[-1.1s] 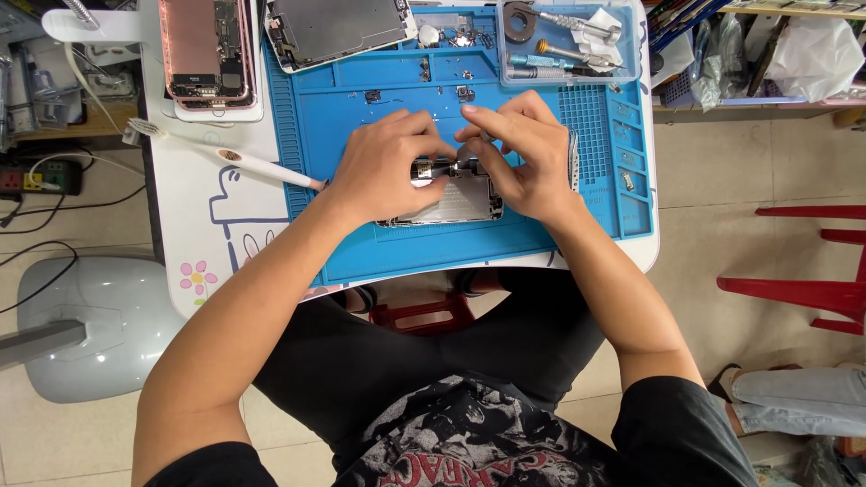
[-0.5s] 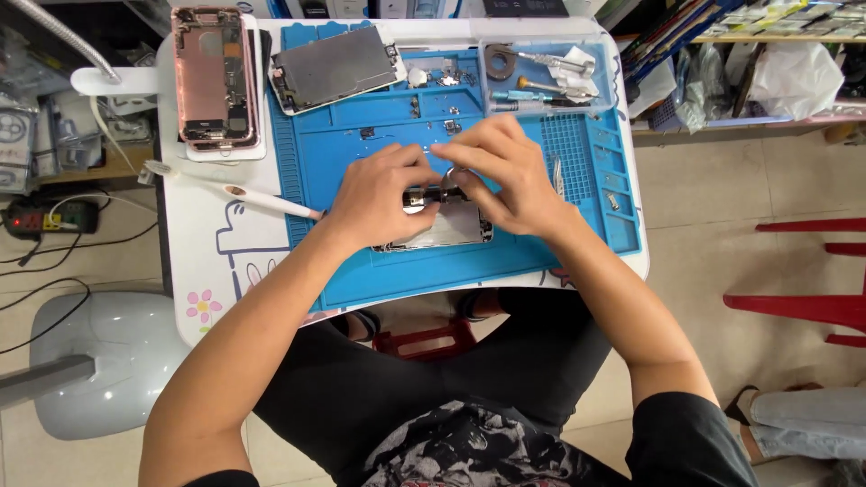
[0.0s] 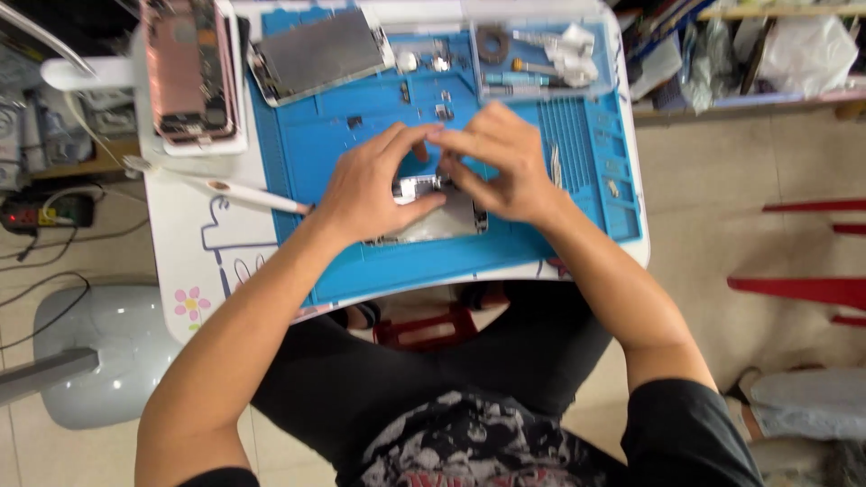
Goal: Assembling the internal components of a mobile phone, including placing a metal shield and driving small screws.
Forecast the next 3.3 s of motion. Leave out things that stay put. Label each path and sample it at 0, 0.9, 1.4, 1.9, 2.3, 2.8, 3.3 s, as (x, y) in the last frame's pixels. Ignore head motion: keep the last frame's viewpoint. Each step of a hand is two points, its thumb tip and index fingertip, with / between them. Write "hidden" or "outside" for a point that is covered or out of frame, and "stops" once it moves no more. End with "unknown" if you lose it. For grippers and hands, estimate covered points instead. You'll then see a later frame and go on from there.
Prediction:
silver precision screwdriver: (441, 161) (427, 176) (548, 68) (557, 55) (554, 51) hidden hidden
left hand: (445, 202)/(442, 133) (438, 193)/(429, 180) (440, 195)/(432, 186) (441, 191)/(434, 183) (429, 189)/(426, 179) (421, 188)/(405, 181) (389, 248)/(388, 242)
right hand: (442, 163)/(432, 146) (429, 170)/(420, 166) (565, 56)/(562, 48) (572, 54)/(562, 53) (577, 62)/(568, 57) (564, 296)/(598, 276) (568, 310)/(594, 274)

